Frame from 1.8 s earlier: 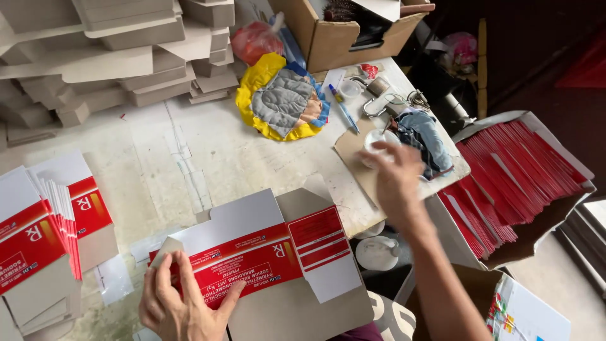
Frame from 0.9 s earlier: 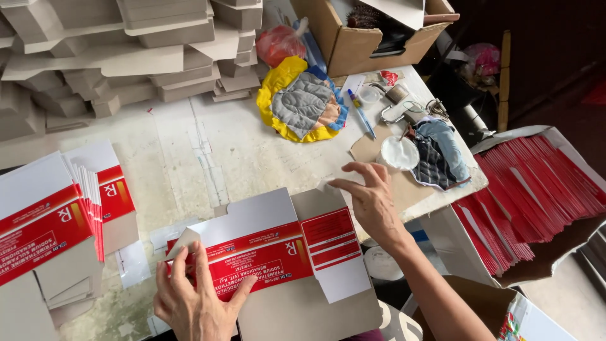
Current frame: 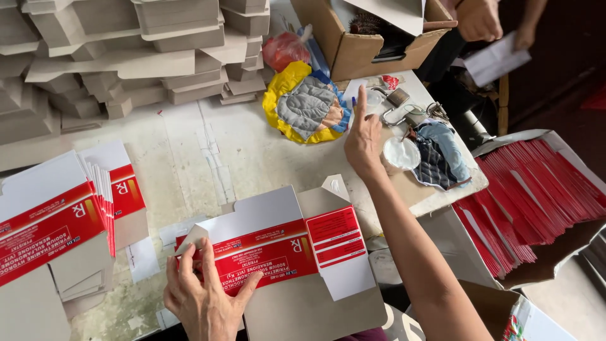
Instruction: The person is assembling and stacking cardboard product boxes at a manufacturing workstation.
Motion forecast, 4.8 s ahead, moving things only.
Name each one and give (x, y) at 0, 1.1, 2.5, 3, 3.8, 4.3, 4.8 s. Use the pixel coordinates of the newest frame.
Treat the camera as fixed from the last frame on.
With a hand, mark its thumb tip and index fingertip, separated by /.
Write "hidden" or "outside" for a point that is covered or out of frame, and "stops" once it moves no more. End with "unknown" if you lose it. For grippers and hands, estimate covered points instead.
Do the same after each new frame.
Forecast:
red and white printed carton blank: (282, 265) (280, 265) (285, 270) (271, 279) (276, 308) (277, 303) (265, 286)
blue pen: (357, 110) (515, 56) hidden hidden hidden hidden hidden
left hand: (258, 277)/(204, 243) (257, 277)/(199, 244) (265, 278)/(215, 266) (243, 263)/(237, 217) (284, 287)/(276, 286) (279, 264)/(271, 262) (236, 246)/(228, 239)
right hand: (362, 132)/(363, 88) (492, 87)/(555, 89) (260, 238)/(225, 241) (314, 224)/(351, 175) (293, 262)/(262, 187) (286, 249)/(255, 185) (291, 230)/(292, 192)

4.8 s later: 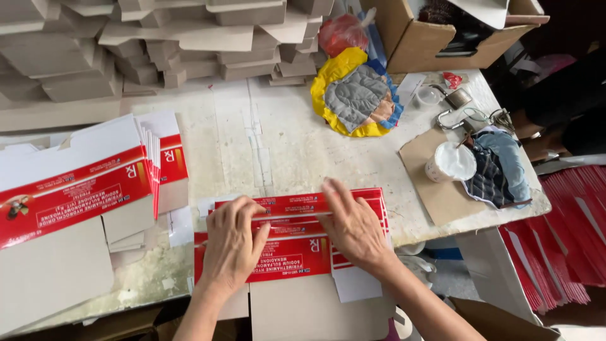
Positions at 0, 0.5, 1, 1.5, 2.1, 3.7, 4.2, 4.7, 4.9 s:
gray quilted pad with yellow trim: (356, 94) (356, 94) (356, 94) (353, 93) (355, 206) (314, 117) stops
left hand: (270, 224)/(264, 216) (293, 255)/(276, 220) stops
right hand: (326, 217)/(332, 179) (369, 220)/(394, 173) (351, 236)/(348, 206) (344, 129)/(349, 88) (322, 236)/(306, 198) (310, 200)/(307, 164) stops

